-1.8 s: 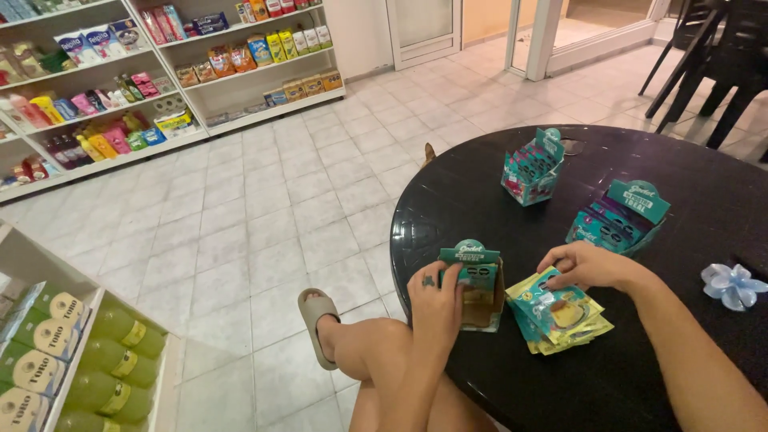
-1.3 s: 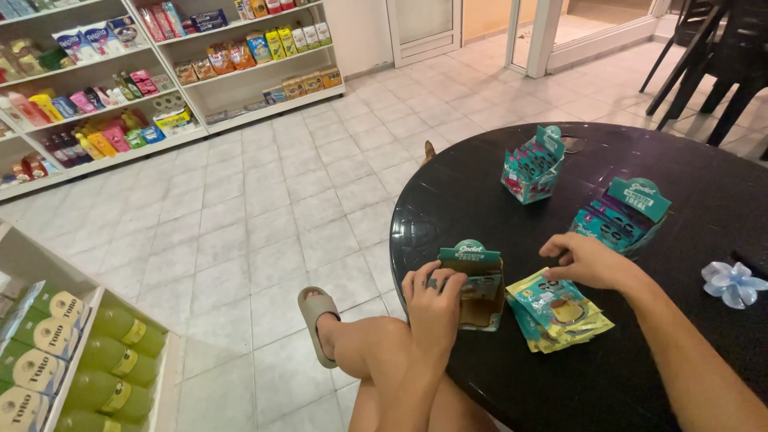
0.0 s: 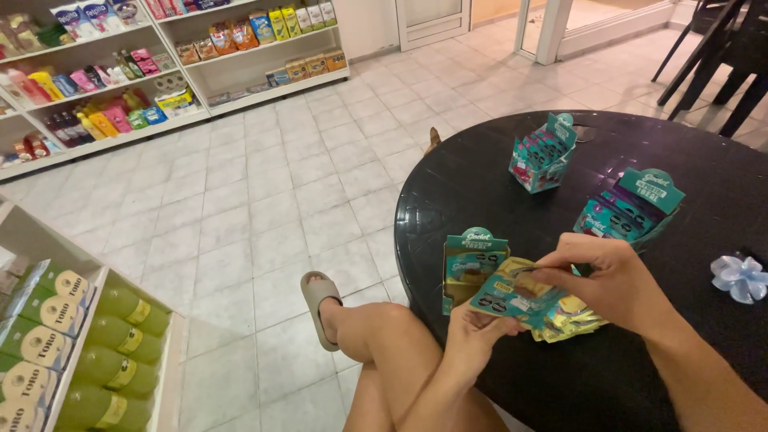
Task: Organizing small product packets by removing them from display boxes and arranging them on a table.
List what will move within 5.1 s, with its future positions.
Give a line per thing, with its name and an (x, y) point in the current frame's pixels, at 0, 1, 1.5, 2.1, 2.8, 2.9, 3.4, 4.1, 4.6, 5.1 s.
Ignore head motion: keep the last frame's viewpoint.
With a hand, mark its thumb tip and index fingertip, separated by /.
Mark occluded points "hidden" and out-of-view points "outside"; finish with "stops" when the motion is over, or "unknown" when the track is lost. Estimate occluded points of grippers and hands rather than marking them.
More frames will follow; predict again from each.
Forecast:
teal and yellow dessert packet: (516, 293) (477, 305) (488, 305) (525, 274) (560, 285) (563, 287) (567, 294) stops
teal and yellow dessert packet: (473, 269) (473, 269) (473, 269) (473, 269) (473, 269) (473, 269) (473, 269) (484, 271) (491, 275) (503, 289)
left hand: (518, 318)/(517, 305) (456, 305)/(465, 290) (462, 308)/(475, 300) (476, 305)/(477, 308) (461, 300)/(462, 270) (462, 295)/(464, 267) (462, 287)/(464, 259) (461, 264)/(466, 269) (464, 283)/(463, 286) (517, 310)/(509, 293)
right hand: (534, 277)/(529, 276) (478, 330)/(462, 289) (492, 308)/(480, 281) (540, 261)/(537, 259) (566, 263)/(552, 247) (567, 268)/(558, 254) (544, 266)/(542, 241) (485, 309)/(489, 256) (512, 270)/(512, 263) (520, 279)/(520, 259)

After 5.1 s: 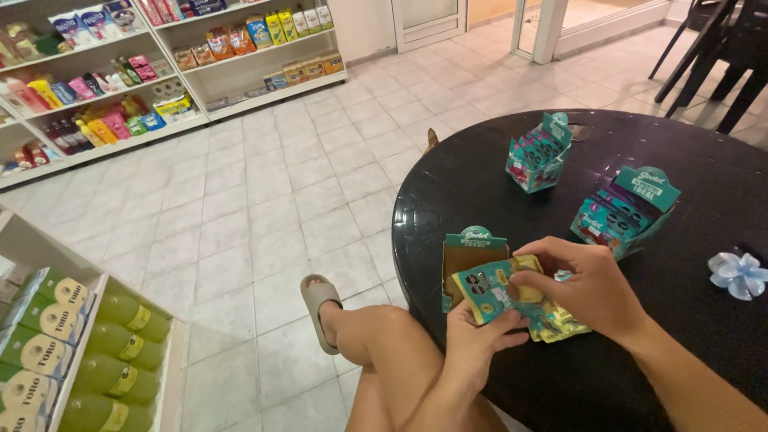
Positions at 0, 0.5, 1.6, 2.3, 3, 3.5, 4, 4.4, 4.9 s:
teal and yellow dessert packet: (563, 293) (563, 293) (563, 293) (563, 293) (562, 295) (558, 290) (550, 285) (478, 261) (474, 279)
teal and yellow dessert packet: (499, 288) (505, 299) (519, 261) (475, 266) (476, 282) (476, 282) (476, 282) (476, 282) hidden
teal cardboard display box for yellow packets: (474, 270) (474, 270) (474, 270) (480, 287) stops
left hand: (514, 309)/(506, 292) (491, 303)/(489, 293) (470, 288)/(440, 255) (459, 287)/(448, 262) (455, 284)/(445, 265) (454, 285)/(445, 268) (452, 285)/(447, 268) (454, 286)/(445, 266) (464, 287)/(445, 263)
right hand: (517, 278)/(516, 258) (518, 295)/(509, 279) (557, 246)/(546, 243) (489, 245)/(490, 252) (549, 292)/(543, 257) (556, 271)/(549, 265) (562, 263)/(553, 263) (501, 243)/(493, 241) (490, 260)/(499, 265)

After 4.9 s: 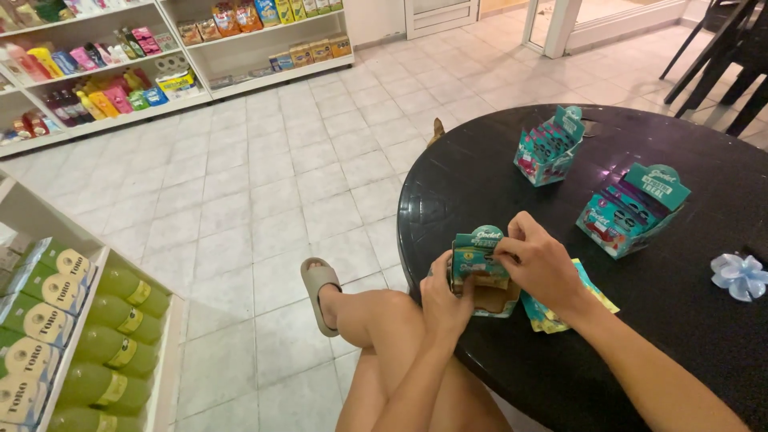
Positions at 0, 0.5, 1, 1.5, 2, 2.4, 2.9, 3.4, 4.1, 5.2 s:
teal and yellow dessert packet: (562, 299) (562, 299) (564, 293) (555, 263) (503, 264) (478, 255) (482, 274) (478, 274) (478, 274) hidden
teal and yellow dessert packet: hidden hidden hidden (556, 304) (556, 304) (556, 304) (556, 304) (554, 288) (551, 281) (514, 265)
right hand: (497, 250)/(507, 255) (534, 251)/(537, 238) (570, 292)/(559, 263) (570, 233)/(579, 242) (535, 238)/(539, 241) (499, 243)/(504, 246) (513, 257)/(513, 259) (568, 304)/(542, 264) (563, 296)/(547, 256) (544, 247)/(540, 245)

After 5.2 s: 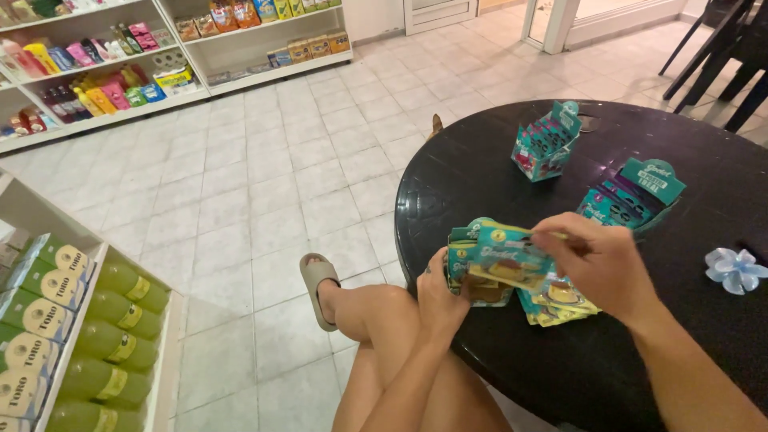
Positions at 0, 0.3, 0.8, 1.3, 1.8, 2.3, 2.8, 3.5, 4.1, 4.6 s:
teal and yellow dessert packet: (509, 254) (475, 254) (480, 261) (480, 268) (482, 268) (482, 268) (482, 268) hidden hidden hidden
teal and yellow dessert packet: (559, 295) (559, 295) (559, 295) (559, 295) (559, 295) (560, 283) (565, 279) (503, 241) (479, 265) (480, 272)
right hand: (541, 239)/(536, 237) (509, 240)/(499, 242) (499, 245)/(495, 245) (500, 248)/(502, 252) (564, 297)/(543, 246) (565, 299)/(542, 260) (568, 287)/(552, 259) (520, 239)/(515, 231) (490, 256)/(488, 255) (574, 300)/(544, 254)

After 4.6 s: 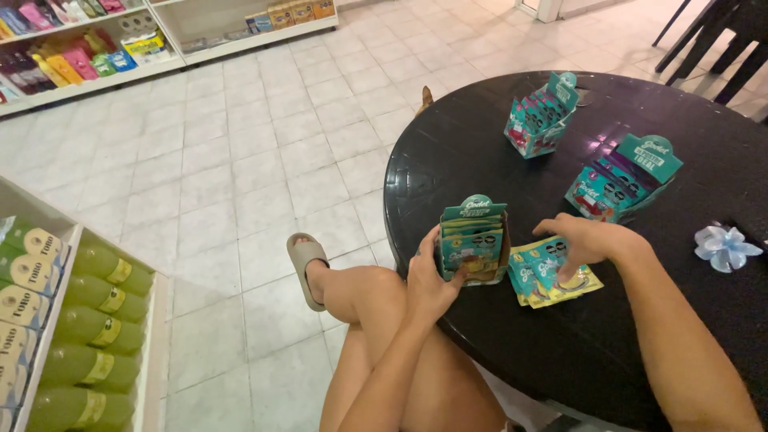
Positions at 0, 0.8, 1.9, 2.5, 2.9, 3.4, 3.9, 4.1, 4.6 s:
teal and yellow dessert packet: (558, 269) (534, 255) (471, 251) (472, 253) (472, 253) (472, 253) hidden hidden hidden
teal and yellow dessert packet: hidden (542, 282) (542, 282) (542, 282) (543, 267) (554, 269) (495, 260) (476, 234) (473, 248)
right hand: (563, 280)/(535, 234) (559, 237)/(545, 234) (482, 235)/(481, 239) (550, 293)/(521, 236) (548, 291)/(526, 232) (547, 249)/(545, 250) (527, 245)/(516, 239) (498, 220)/(488, 215) (491, 234)/(489, 234)

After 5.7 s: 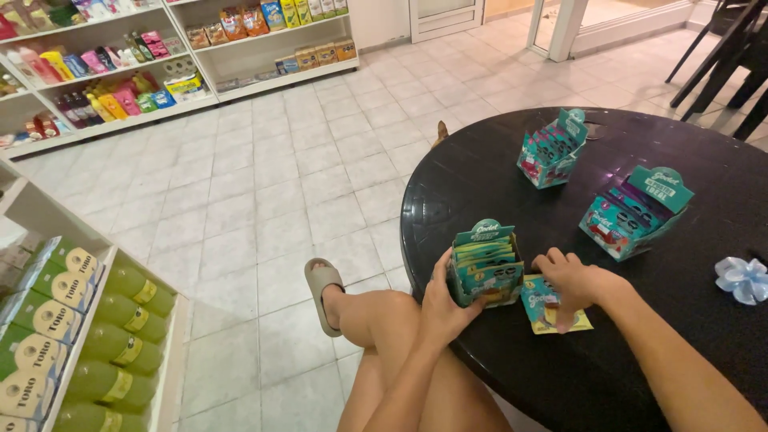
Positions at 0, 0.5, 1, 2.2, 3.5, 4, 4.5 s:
teal and yellow dessert packet: (556, 304) (560, 309) (542, 310) (489, 279) stops
right hand: (564, 329)/(534, 267) (559, 310)/(543, 275) (539, 308)/(553, 307) (495, 284)/(491, 276) (475, 283)/(479, 287) (471, 284)/(473, 286) (473, 287)/(473, 285)

